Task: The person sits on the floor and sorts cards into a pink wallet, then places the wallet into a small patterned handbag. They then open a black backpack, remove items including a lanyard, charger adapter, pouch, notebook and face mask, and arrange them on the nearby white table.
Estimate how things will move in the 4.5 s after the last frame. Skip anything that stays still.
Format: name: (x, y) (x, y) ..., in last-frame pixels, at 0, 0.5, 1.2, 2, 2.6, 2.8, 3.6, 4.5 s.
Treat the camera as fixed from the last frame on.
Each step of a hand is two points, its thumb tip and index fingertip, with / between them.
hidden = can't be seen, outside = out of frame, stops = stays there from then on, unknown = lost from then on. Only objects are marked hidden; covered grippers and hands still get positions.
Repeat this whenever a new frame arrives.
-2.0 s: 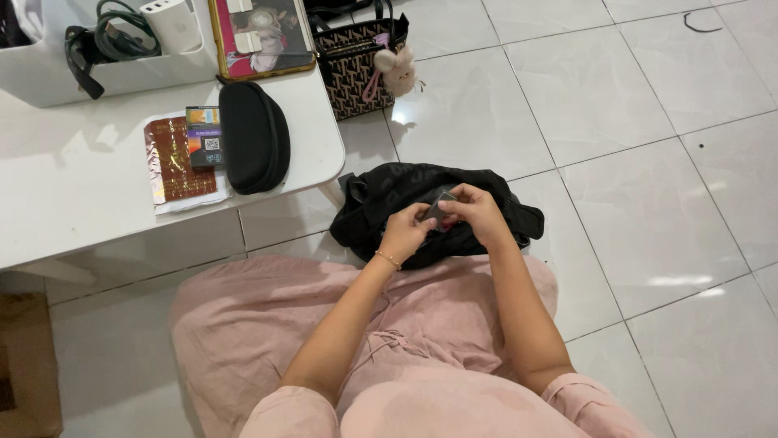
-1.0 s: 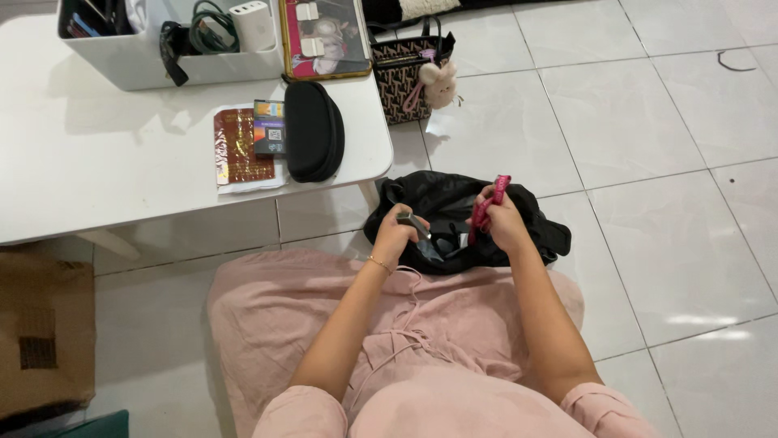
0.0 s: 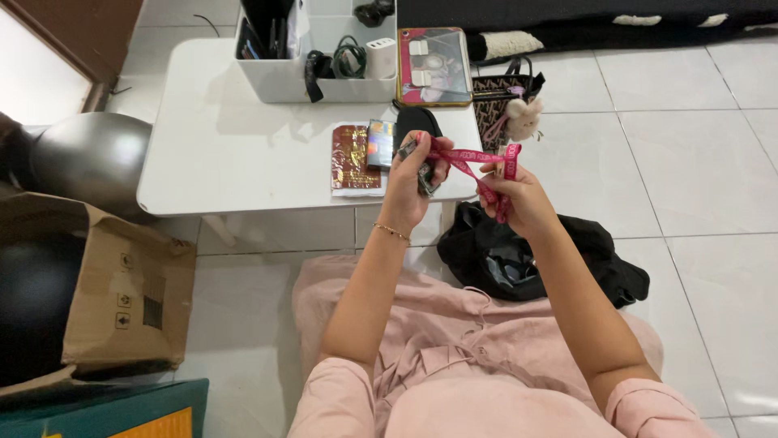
black backpack: (537, 255) (537, 255) (537, 255) (537, 255) (527, 237) (529, 240) (533, 229) (547, 237)
small silver-gray rectangular device: (422, 178) (354, 140) (336, 151) (316, 164) stops
pink lanyard: (472, 162) (399, 123) (328, 154) (318, 154) stops
white charger adapter: (537, 249) (537, 249) (537, 249) (537, 249) (537, 249) (537, 249) (533, 238) (509, 197)
left hand: (424, 136)/(427, 145) (345, 98)/(341, 101) (339, 147)/(336, 150) (390, 154)/(386, 135) (483, 248)/(487, 242) (482, 251)/(497, 225) (504, 242)/(501, 217) (504, 207)/(488, 182)
right hand: (488, 180)/(486, 168) (449, 127)/(448, 109) (352, 173)/(338, 154) (517, 162)/(514, 155) (549, 242)/(570, 213) (579, 219)/(576, 208) (538, 232)/(536, 232) (524, 223)/(523, 202)

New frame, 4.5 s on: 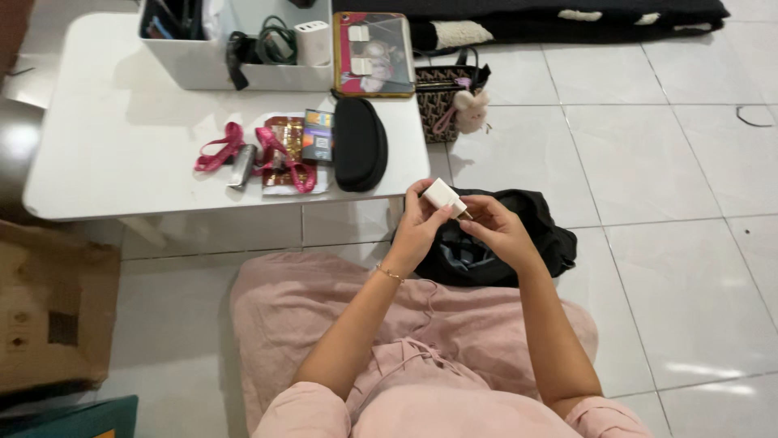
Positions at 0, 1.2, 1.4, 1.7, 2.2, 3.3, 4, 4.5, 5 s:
black backpack: (489, 237) (477, 230) (473, 234) (467, 232) (472, 232) (489, 247) stops
white charger adapter: (445, 198) (252, 178) stops
red toy block car: hidden hidden hidden hidden (505, 234) (428, 181) (404, 145) stops
left hand: (446, 207)/(432, 182) (454, 249)/(461, 241) (457, 266)/(460, 260) (451, 287)/(453, 259) (456, 273)/(453, 259) (414, 178)/(414, 158) (396, 183)/(397, 168) (459, 226)/(463, 220) (480, 248)/(479, 253)
right hand: (467, 224)/(466, 203) (471, 262)/(466, 258) (465, 294)/(458, 293) (470, 264)/(468, 240) (492, 240)/(493, 234) (434, 207)/(434, 176) (425, 162)/(434, 146) (457, 271)/(460, 255) (511, 203)/(484, 224)

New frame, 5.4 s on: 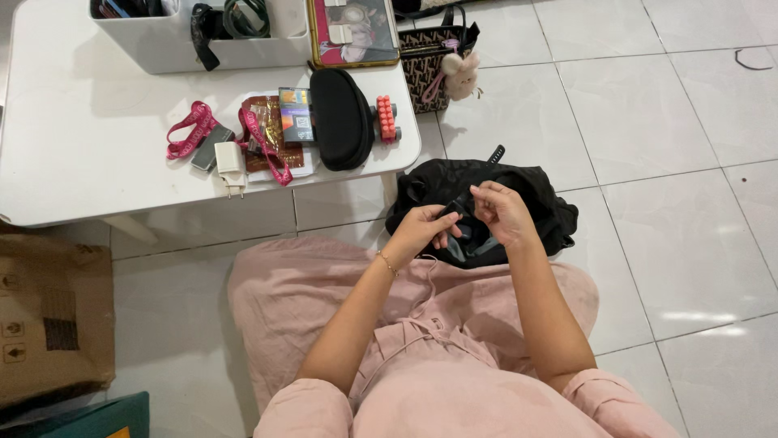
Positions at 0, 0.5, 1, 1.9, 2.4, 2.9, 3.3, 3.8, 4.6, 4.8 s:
black smartwatch: (462, 204) (447, 210) (389, 196) (333, 154) (363, 170) (285, 147) (278, 121) (278, 114) (270, 101) (259, 109)
left hand: (453, 214)/(458, 221) (424, 214)/(428, 197) (387, 205)/(399, 197) (326, 171)/(324, 147) (358, 185)/(362, 169) (281, 144)/(280, 131) (274, 109)/(269, 100) (272, 106)/(266, 94) (286, 118)/(272, 103) (303, 125)/(291, 106)
right hand: (476, 187)/(483, 198) (479, 222)/(475, 216) (408, 192)/(396, 185) (377, 159)/(370, 140) (376, 149)/(366, 138) (392, 147)/(381, 130) (420, 147)/(412, 146) (434, 150)/(423, 151) (444, 155)/(434, 154) (456, 159)/(447, 159)

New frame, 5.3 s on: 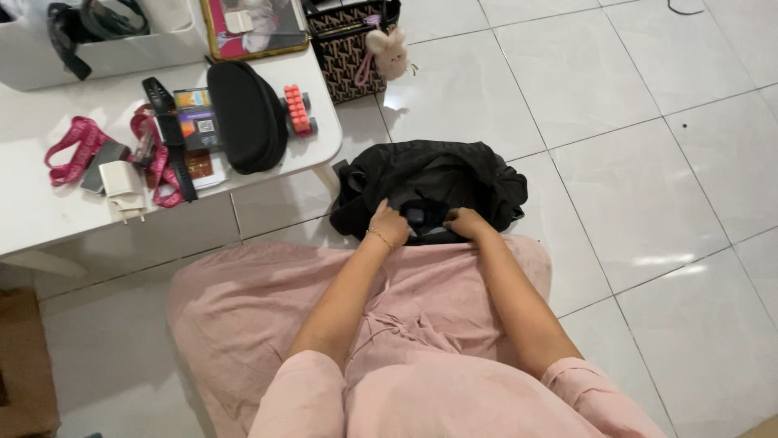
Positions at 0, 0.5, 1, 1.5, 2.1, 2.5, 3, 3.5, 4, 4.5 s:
black backpack: (429, 192) (429, 193) (422, 210) (422, 210) (422, 210) (422, 210) (422, 210) (423, 198) (428, 197) (431, 198)
black face mask: hidden hidden (429, 184) (203, 99) (32, 178) stops
black earbud case: hidden hidden (460, 166) (406, 156) (262, 176) (233, 165) (210, 161) stops
left hand: (410, 229)/(401, 227) (407, 242)/(396, 235) (426, 205)/(411, 174) (210, 130)/(165, 105) (215, 180)/(179, 157) (243, 165)/(218, 152) (230, 145)/(200, 151) (402, 242)/(406, 240) (399, 255)/(393, 255) (400, 259)/(396, 251)
right hand: (439, 220)/(442, 214) (412, 224)/(414, 193) (461, 176)/(451, 160) (406, 171)/(398, 150) (261, 206)/(248, 159) (294, 168)/(291, 139) (341, 157)/(338, 150) (425, 227)/(427, 214) (433, 214)/(431, 201) (406, 214)/(414, 204)

